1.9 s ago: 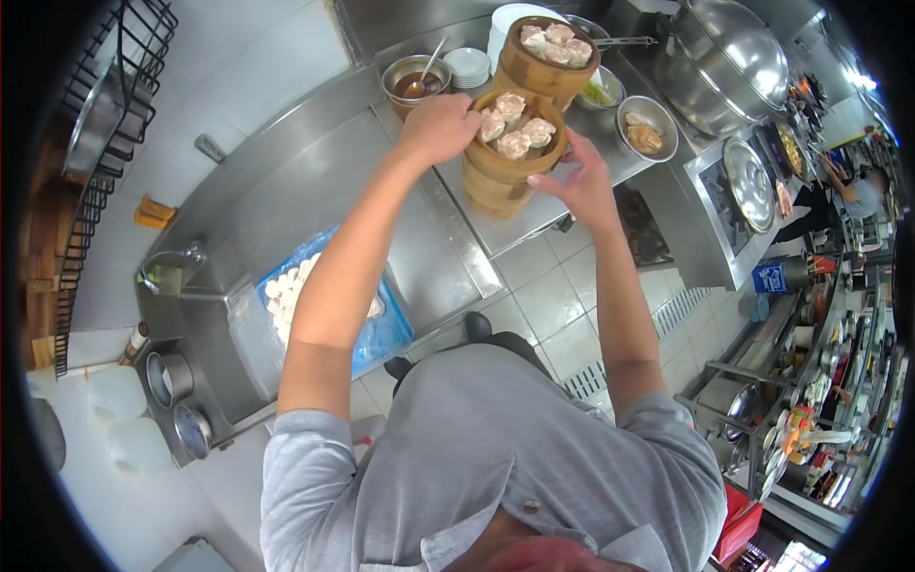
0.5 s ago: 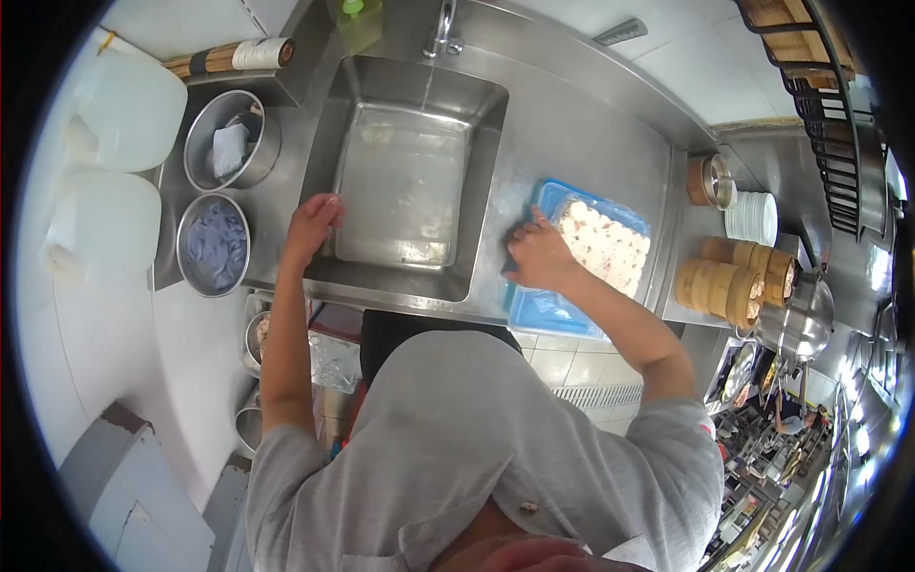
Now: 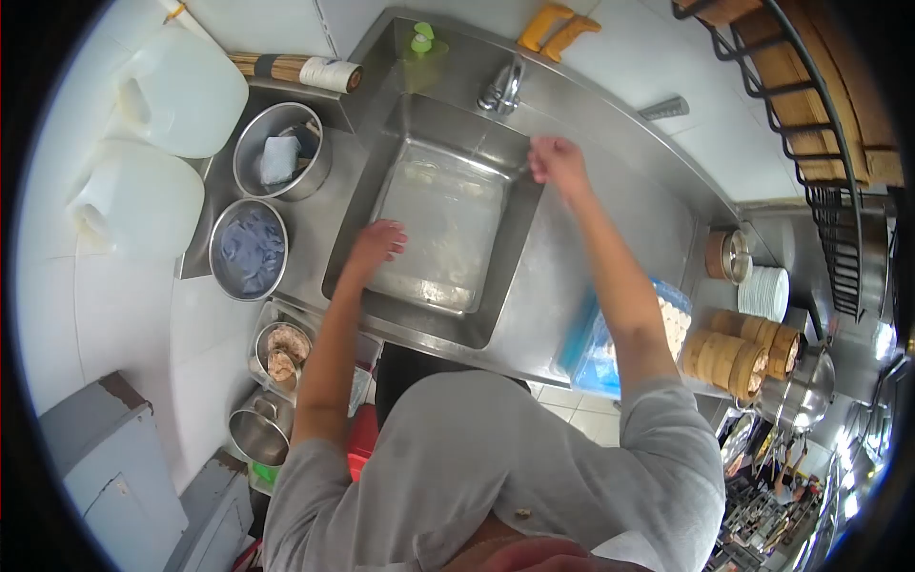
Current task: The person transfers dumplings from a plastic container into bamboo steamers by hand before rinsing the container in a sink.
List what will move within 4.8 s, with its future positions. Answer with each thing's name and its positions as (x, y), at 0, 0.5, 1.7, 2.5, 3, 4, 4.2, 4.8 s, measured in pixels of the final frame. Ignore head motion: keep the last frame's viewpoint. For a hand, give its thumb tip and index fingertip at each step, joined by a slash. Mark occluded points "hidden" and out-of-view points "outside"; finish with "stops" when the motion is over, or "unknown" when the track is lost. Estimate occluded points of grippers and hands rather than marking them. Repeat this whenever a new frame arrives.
clear plastic container: (436, 229) (436, 229) (401, 241) (408, 202) (405, 212) (406, 220) (403, 222) (409, 206)
green and grey scouring sponge: (279, 159) (279, 159) (273, 166) (401, 235) (403, 206) (428, 225) (420, 238) (383, 265)
left hand: (398, 228)/(402, 229) (469, 169)/(477, 179) (374, 260)/(377, 241) (360, 268)/(361, 236) (356, 278)/(356, 245) (351, 283)/(353, 246) (344, 287)/(346, 247) (347, 275)/(350, 235)
right hand: (534, 138)/(535, 151) (508, 106)/(506, 97) (276, 177)/(273, 163) (410, 222)/(413, 217) (401, 203)/(403, 193) (421, 229)/(423, 220) (416, 234)/(416, 225) (388, 276)/(385, 272)

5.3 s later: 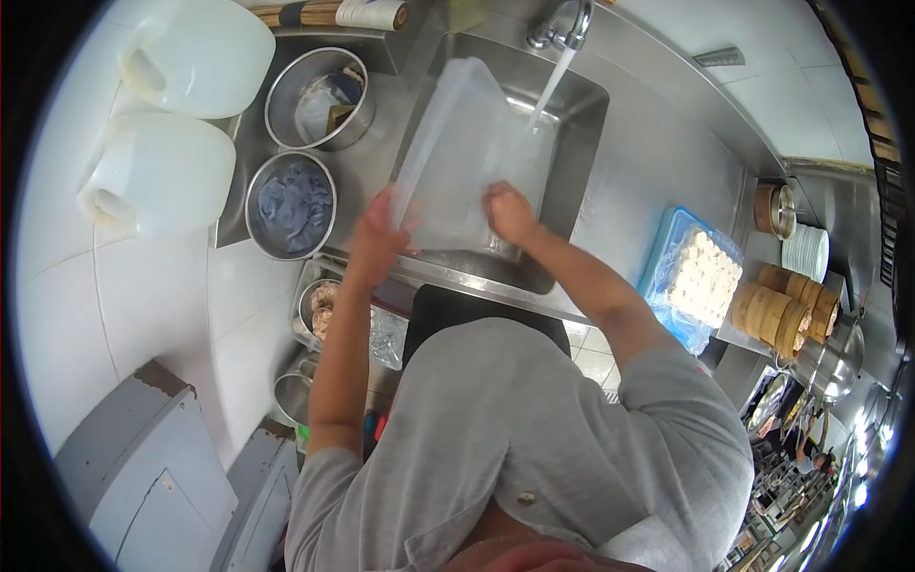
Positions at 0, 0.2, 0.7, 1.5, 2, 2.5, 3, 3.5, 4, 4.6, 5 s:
clear plastic container: (466, 162) (458, 181) (472, 177) (466, 175) (482, 184) (482, 179) (486, 159) (467, 154) (482, 172) (513, 165) (520, 171)
green and grey scouring sponge: hidden hidden hidden (500, 161) (455, 129) (447, 150) (434, 202) (465, 199) (425, 138) (322, 93) (322, 93)
left hand: (406, 231)/(406, 189) (410, 243)/(407, 201) (417, 246)/(412, 207) (409, 245)/(404, 198) (419, 236)/(422, 209) (425, 225)/(422, 198) (428, 201)/(424, 168) (407, 206)/(401, 165) (418, 200)/(415, 165) (541, 113)/(527, 83) (529, 122)/(530, 98)
right hand: (495, 211)/(490, 209) (507, 175)/(503, 172) (488, 235)/(486, 232) (502, 144)/(501, 144) (461, 136)/(454, 124) (444, 150)/(442, 139) (441, 207)/(438, 202) (463, 197)/(464, 188) (429, 135)/(428, 131) (544, 65)/(535, 63) (556, 52)/(545, 50)

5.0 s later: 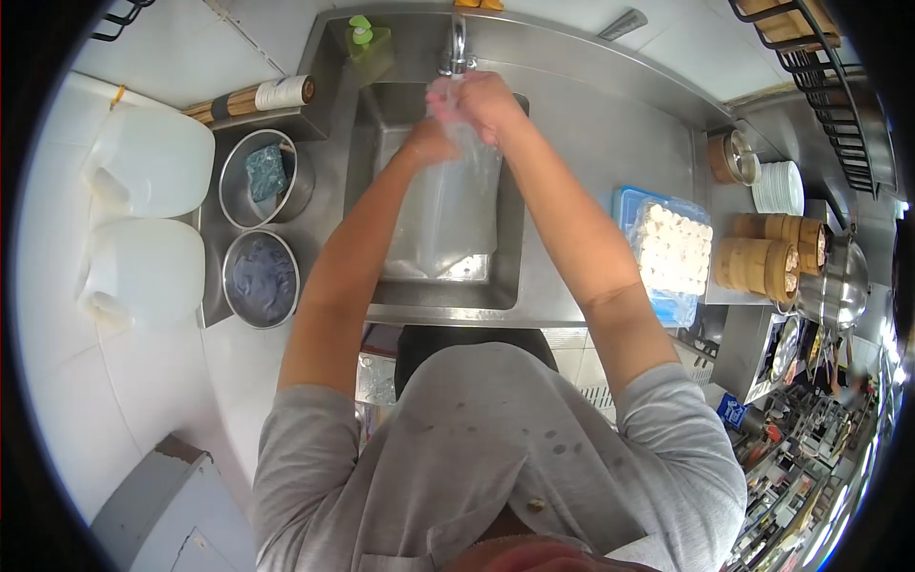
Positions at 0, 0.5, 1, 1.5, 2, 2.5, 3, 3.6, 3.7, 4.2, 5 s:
clear plastic container: (450, 200) (429, 172) (403, 192) (391, 196) (400, 219) (398, 220) (470, 207) (509, 179) (501, 198) (500, 171) (457, 154)
left hand: (453, 150)/(451, 127) (406, 91)/(411, 70) (363, 112)/(373, 96) (346, 117)/(346, 110) (347, 137)/(350, 134) (345, 139)/(350, 137) (399, 161)/(398, 155) (442, 149)/(431, 156) (437, 136)/(428, 146) (423, 217)/(429, 207) (419, 212)/(422, 212)
right hand: (444, 81)/(436, 82) (493, 141)/(516, 124) (443, 199)/(444, 200) (424, 205)/(425, 204) (447, 180)/(442, 181) (449, 186)/(443, 185) (544, 155)/(538, 149) (578, 156)/(585, 146) (570, 166)/(569, 162) (576, 158)/(579, 145) (526, 189)/(533, 178)

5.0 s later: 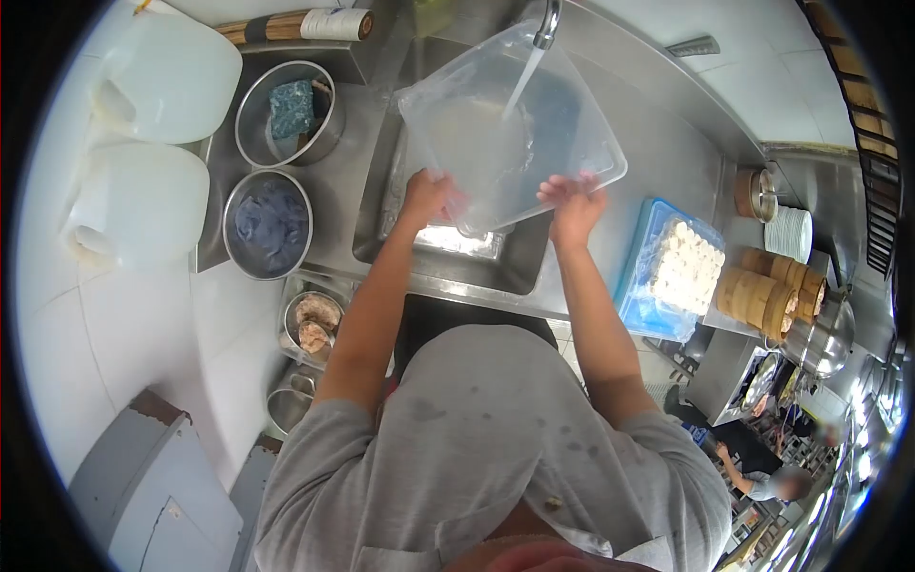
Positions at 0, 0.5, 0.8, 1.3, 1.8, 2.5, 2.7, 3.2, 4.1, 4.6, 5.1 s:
clear plastic container: (508, 129) (557, 108) (563, 104) (571, 104) (532, 131) (461, 168) (477, 165) (497, 159) (440, 120) (459, 155) (572, 152)
left hand: (452, 180)/(455, 180) (499, 157)/(510, 152) (503, 150)/(512, 148) (506, 148)/(513, 146) (472, 112)/(476, 105) (440, 127)/(433, 104) (482, 121)/(468, 94) (527, 121)/(528, 81) (394, 68)/(391, 71) (384, 109)/(391, 102) (484, 155)/(486, 155)
right hand: (573, 180)/(581, 171) (615, 166)/(622, 164) (620, 166)/(627, 162) (621, 163)/(629, 159) (578, 186)/(574, 183) (488, 76)/(478, 82) (506, 62)/(492, 67) (552, 82)/(546, 95) (478, 222)/(465, 193) (534, 155)/(532, 140) (644, 170)/(657, 154)

